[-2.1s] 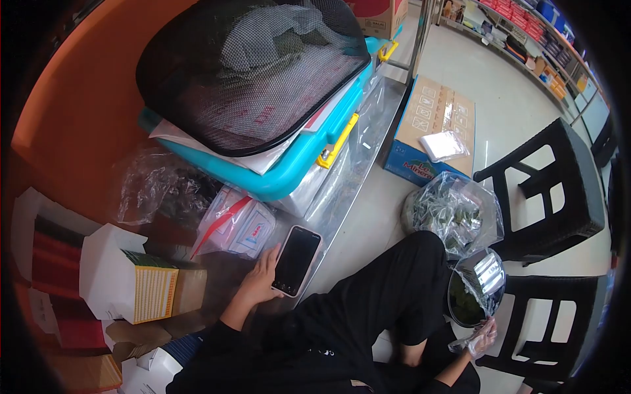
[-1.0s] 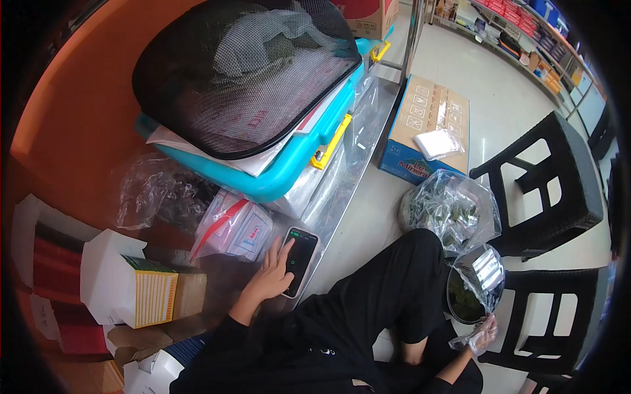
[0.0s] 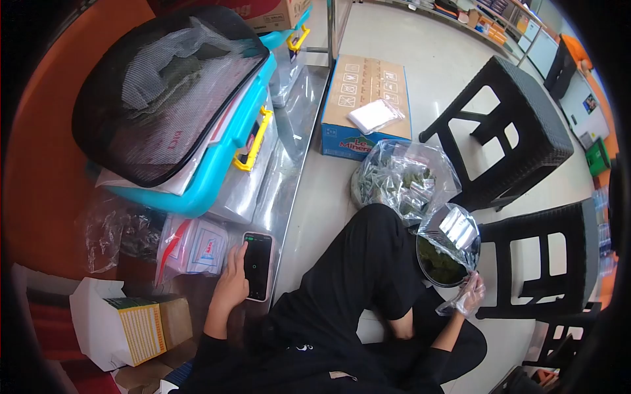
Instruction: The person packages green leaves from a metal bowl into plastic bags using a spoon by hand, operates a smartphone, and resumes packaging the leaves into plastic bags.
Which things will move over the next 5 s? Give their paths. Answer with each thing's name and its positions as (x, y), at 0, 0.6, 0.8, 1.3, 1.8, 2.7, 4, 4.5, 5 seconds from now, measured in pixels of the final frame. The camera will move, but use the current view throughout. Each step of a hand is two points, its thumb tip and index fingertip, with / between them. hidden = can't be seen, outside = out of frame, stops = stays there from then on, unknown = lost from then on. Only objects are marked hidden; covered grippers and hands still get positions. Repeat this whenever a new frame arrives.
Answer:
small clear zip bag: (472, 286) (471, 283) (470, 283) (471, 283) (471, 283) (472, 283) (458, 243) (459, 231) (454, 224)
left hand: (240, 279)/(243, 242) (239, 277)/(249, 245) (240, 273)/(250, 240) (241, 269)/(233, 237) (297, 265)/(275, 228) (315, 251)/(309, 246) (238, 232)/(239, 238) (238, 238)/(238, 242) (242, 245)/(240, 242)
right hand: (476, 273)/(470, 273) (475, 273)/(470, 272) (476, 273)/(469, 272) (476, 273)/(469, 272) (476, 272)/(469, 273) (476, 273)/(471, 272) (451, 243)/(460, 231) (450, 233)/(460, 223) (449, 218)/(454, 219)

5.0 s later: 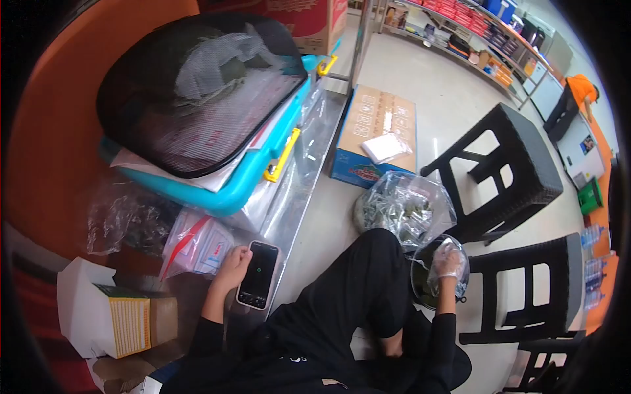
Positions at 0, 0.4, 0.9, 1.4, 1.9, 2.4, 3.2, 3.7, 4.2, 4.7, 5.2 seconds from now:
small clear zip bag: (447, 253) (445, 250) (446, 249) (449, 254) (450, 256) (453, 259) (456, 260) (456, 261) (458, 261) (466, 264) (473, 265)
left hand: (249, 252)/(247, 249) (247, 276)/(246, 248) (248, 276)/(247, 247) (247, 275)/(247, 248) (246, 278)/(248, 247) (248, 271)/(247, 245) (249, 275)/(245, 246) (252, 277)/(241, 243) (255, 271)/(240, 242) (254, 270)/(237, 243) (366, 367)/(379, 358)
right hand: (442, 248)/(447, 248) (437, 249)/(452, 248) (443, 248)/(451, 251) (450, 250)/(455, 255) (454, 246)/(456, 254) (453, 253)/(454, 254) (458, 249)/(458, 259) (460, 250)/(459, 259) (462, 250)/(460, 256) (472, 256)/(467, 259) (477, 260)/(474, 265)

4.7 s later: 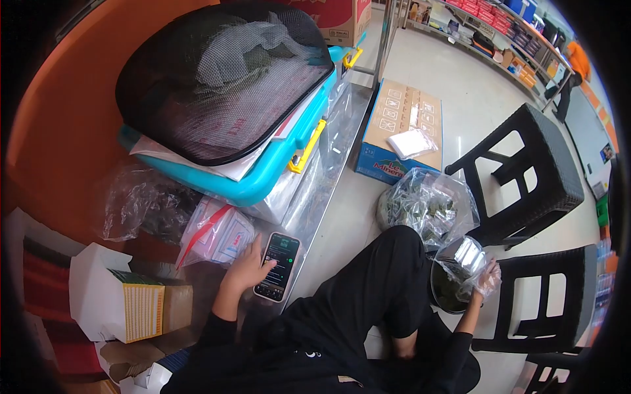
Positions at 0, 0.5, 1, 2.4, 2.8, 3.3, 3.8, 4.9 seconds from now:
small clear zip bag: (486, 268) (493, 269) (498, 275) (492, 282) stops
left hand: (273, 261)/(257, 234) (378, 368)/(391, 359) (391, 354)/(400, 346) (298, 259)/(270, 225) (298, 259)/(266, 225) (293, 253)/(261, 221) (284, 259)/(259, 221) (299, 259)/(264, 224)
right hand: (492, 260)/(487, 263) (497, 265)/(494, 269) (500, 276)/(495, 279) (489, 285)/(487, 286) stops

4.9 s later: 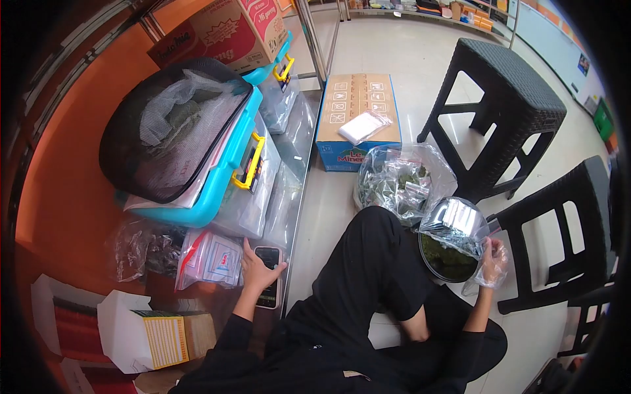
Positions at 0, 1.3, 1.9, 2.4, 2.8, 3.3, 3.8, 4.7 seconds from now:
small clear zip bag: (491, 234) (491, 243) (496, 236) (496, 236) (496, 240) (503, 242) (493, 237) (461, 182)
left hand: (283, 264)/(243, 240) (487, 253)/(497, 233) (496, 232)/(498, 228) (495, 233)/(495, 232) (496, 239)/(491, 241) (498, 242)/(509, 219) (488, 251)/(500, 235) (473, 188)/(472, 178)
right hand: (488, 239)/(487, 242) (489, 240)/(487, 243) (498, 234)/(500, 236) (502, 236)/(501, 230) (496, 240)/(494, 245) (505, 245)/(506, 250) (489, 246)/(495, 236) (467, 266)/(466, 265)

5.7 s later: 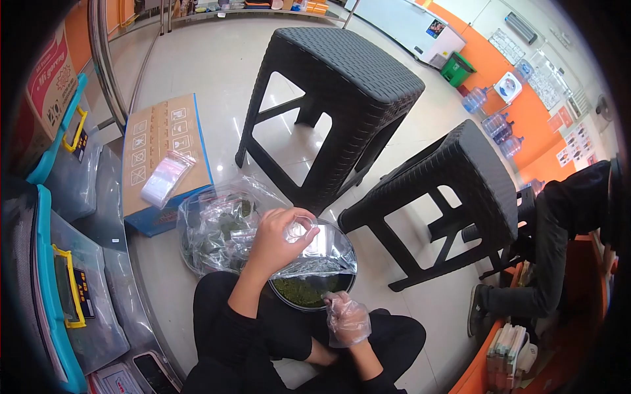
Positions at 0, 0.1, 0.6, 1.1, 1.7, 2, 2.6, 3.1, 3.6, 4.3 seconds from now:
small clear zip bag: (298, 231) (299, 232) (299, 233) (300, 250) (303, 276) (307, 277) (319, 291) (325, 290) (325, 289) (320, 286)
black long-handled spoon: (324, 299) (319, 305) (332, 297) (341, 295) (345, 296) (351, 295) (370, 292) (364, 299) (352, 304) (382, 293)
left hand: (316, 231)/(310, 220) (317, 231)/(311, 220) (318, 234)/(312, 222) (319, 264)/(303, 241) (312, 288)/(315, 265) (314, 289)/(314, 259) (323, 301)/(330, 275) (329, 299)/(333, 266) (331, 298)/(330, 265) (331, 294)/(328, 261)
right hand: (329, 308)/(325, 302) (325, 310)/(319, 308) (349, 294)/(339, 296) (360, 292)/(349, 296) (366, 293)/(354, 297) (380, 293)/(368, 295) (409, 292)/(397, 295) (391, 309)/(382, 308) (368, 326)/(365, 322) (419, 303)/(406, 303)

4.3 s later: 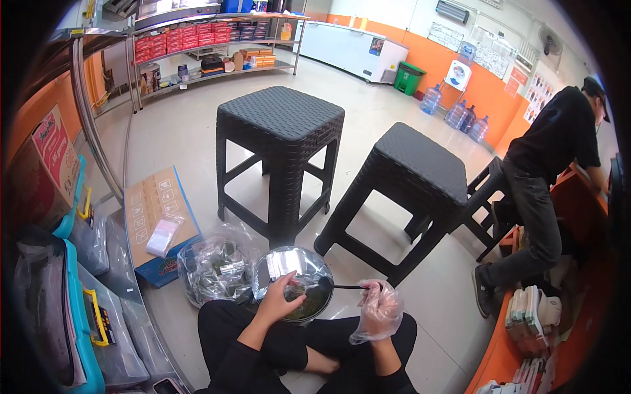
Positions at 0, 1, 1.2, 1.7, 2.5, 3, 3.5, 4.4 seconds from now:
small clear zip bag: (294, 293) (301, 298) (303, 300) (304, 305) (301, 303) (237, 264) hidden hidden
small clear zip bag: hidden hidden hidden hidden (244, 269) (209, 256) (324, 276) (305, 283)
black long-handled spoon: (344, 287) hidden hidden hidden (331, 284) (331, 284) hidden hidden
left hand: (304, 298)/(295, 271) (296, 283)/(297, 283) (295, 282)/(296, 284) (307, 295)/(306, 293) (243, 263)/(249, 268) (219, 261)/(209, 249) (278, 269)/(265, 258) (299, 273)/(301, 272)
right hand: (371, 284)/(363, 287) (319, 288)/(317, 285) (317, 288)/(315, 285) (310, 294)/(312, 297) (315, 300)/(307, 295) (246, 253)/(254, 242) (327, 275)/(323, 271) (313, 283)/(311, 280)

